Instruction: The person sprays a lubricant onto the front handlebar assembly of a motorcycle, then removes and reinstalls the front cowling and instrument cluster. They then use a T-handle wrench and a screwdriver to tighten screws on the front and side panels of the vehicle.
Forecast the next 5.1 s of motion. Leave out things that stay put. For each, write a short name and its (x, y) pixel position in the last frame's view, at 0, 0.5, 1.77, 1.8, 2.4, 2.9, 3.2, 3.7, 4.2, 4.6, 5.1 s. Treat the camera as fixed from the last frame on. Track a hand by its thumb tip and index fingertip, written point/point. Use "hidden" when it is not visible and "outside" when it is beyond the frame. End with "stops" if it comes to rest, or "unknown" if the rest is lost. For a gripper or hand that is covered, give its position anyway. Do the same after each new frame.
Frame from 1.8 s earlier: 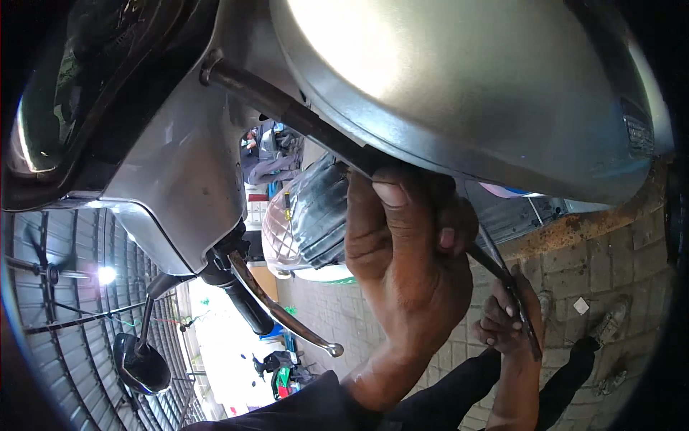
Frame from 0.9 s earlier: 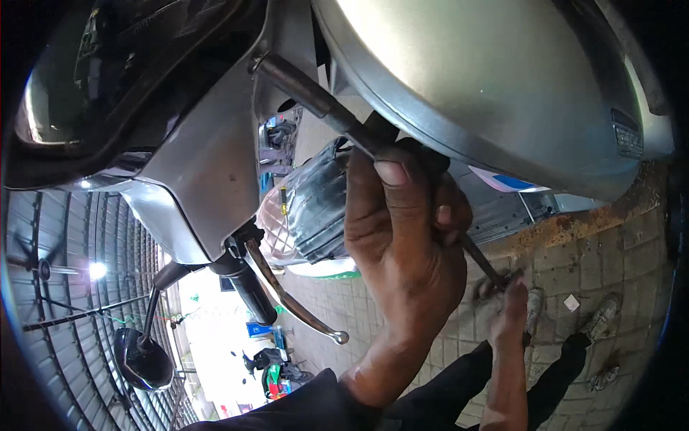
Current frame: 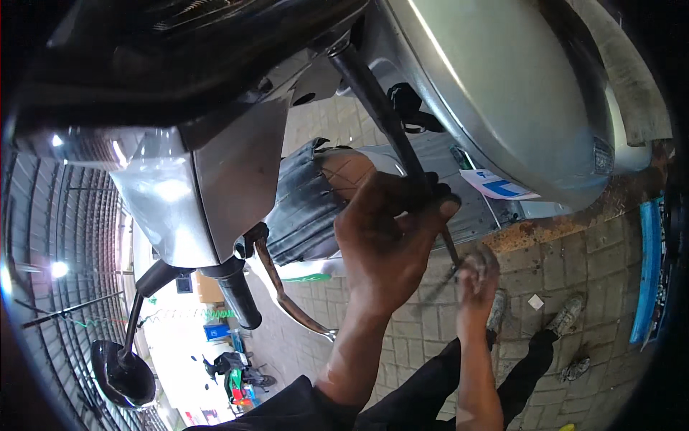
black T-handle socket wrench: (407, 159) (417, 160) (394, 187) (392, 191) (386, 210) (396, 217) (381, 198) (391, 210) (419, 174) (426, 178) (425, 174)
left hand: (447, 199)/(428, 189) (446, 221)/(441, 191) (437, 239)/(429, 196) (432, 236)/(416, 192) (386, 201)/(381, 176) (372, 187)/(365, 161) (360, 177)/(348, 152) (398, 196)/(387, 179) (466, 210)/(467, 195) (465, 221)/(464, 204) (467, 205)/(463, 188)
right hand: (465, 269)/(480, 251) (477, 251)/(449, 274) (466, 252)/(441, 262) (456, 258)/(452, 259) (442, 255)/(421, 295) (427, 270)/(440, 249) (448, 243)/(415, 263) (440, 274)/(459, 256) (489, 260)/(471, 262) (483, 272)/(466, 265) (483, 265)/(477, 259)

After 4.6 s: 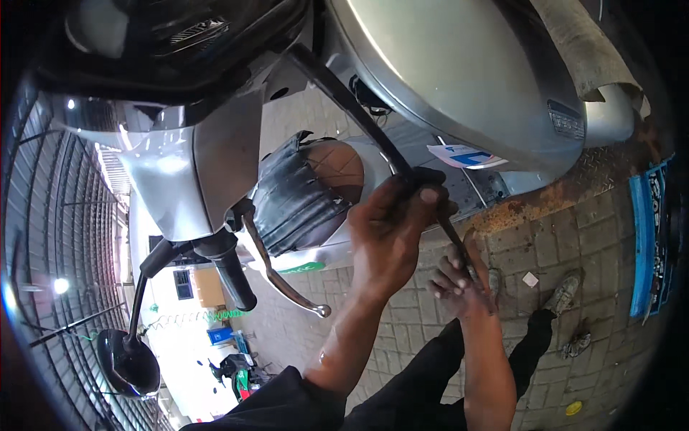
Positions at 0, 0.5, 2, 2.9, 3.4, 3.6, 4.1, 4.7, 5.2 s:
black T-handle socket wrench: (396, 162) (396, 159) (392, 149) (396, 143) (408, 150) (405, 139) (399, 146) (566, 294) (633, 298)
left hand: (428, 193)/(429, 180) (427, 178)/(426, 165) (409, 164)/(409, 141) (403, 148)/(392, 122) (391, 126)/(382, 107) (389, 123)/(382, 108) (391, 127)/(370, 114) (284, 305)/(295, 293) (200, 263)/(204, 250)
right hand: (462, 248)/(447, 243) (463, 243)/(458, 237) (475, 230)/(449, 256) (446, 259)/(479, 227) (475, 246)/(461, 253) (483, 238)/(467, 234) (473, 219)/(460, 241) (529, 326)/(527, 338) (615, 326)/(612, 325)

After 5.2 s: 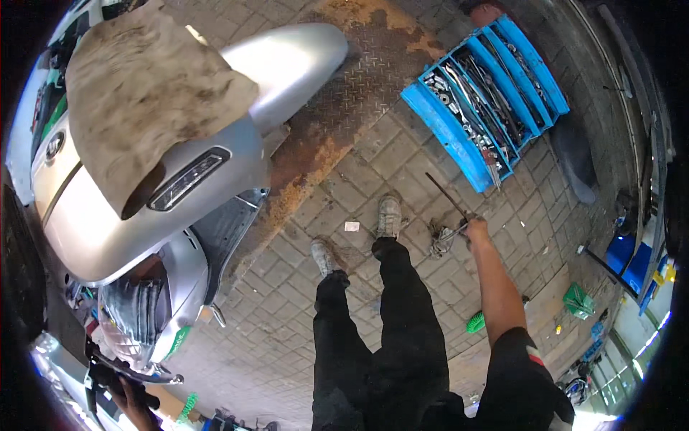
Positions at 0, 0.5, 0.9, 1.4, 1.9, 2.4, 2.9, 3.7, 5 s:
black T-handle socket wrench: (449, 198) (420, 255) stops
green-handled screwdriver: (247, 201) (247, 201) (247, 201) (247, 201) (228, 199) (184, 253) (240, 214) (220, 230) (237, 235)
left hand: (115, 378)/(113, 369) (170, 387)/(173, 370) (282, 372)/(286, 373) (259, 374)/(260, 364) (239, 200)/(239, 190) (185, 221)/(183, 217) (218, 179)/(208, 175) (141, 239)/(140, 226) unknown
right hand: (468, 213)/(465, 214) (407, 282)/(421, 290) (356, 358)/(375, 354) (263, 290)/(271, 257) (201, 204)/(188, 183) (233, 238)/(213, 223) (279, 231)/(283, 199) (271, 239)/(268, 213) (286, 246)/(282, 220)

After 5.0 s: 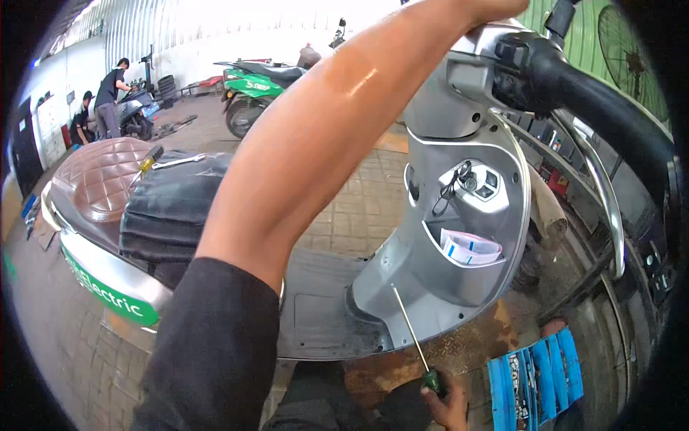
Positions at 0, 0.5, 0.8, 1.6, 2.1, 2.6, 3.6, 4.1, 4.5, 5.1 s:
green-handled screwdriver: (416, 343) (420, 338) (438, 336) (391, 312) (335, 298) (328, 294) (328, 294) (328, 294) (328, 294) (363, 319)
left hand: outside (486, 16)/outside (489, 65)/(463, 24) (490, 61)/(441, 18) (472, 110)/(429, 23) (485, 80)/(430, 13) (486, 108)/(415, 37) (390, 25)/(384, 31) unknown
right hand: (422, 390)/(430, 369) (418, 390)/(431, 374) (425, 387)/(435, 366) (396, 357)/(415, 335) (353, 325)/(349, 308) (445, 34)/(475, 25) outside (421, 105)/(439, 81) (338, 335)/(355, 317) (367, 352)/(378, 343)

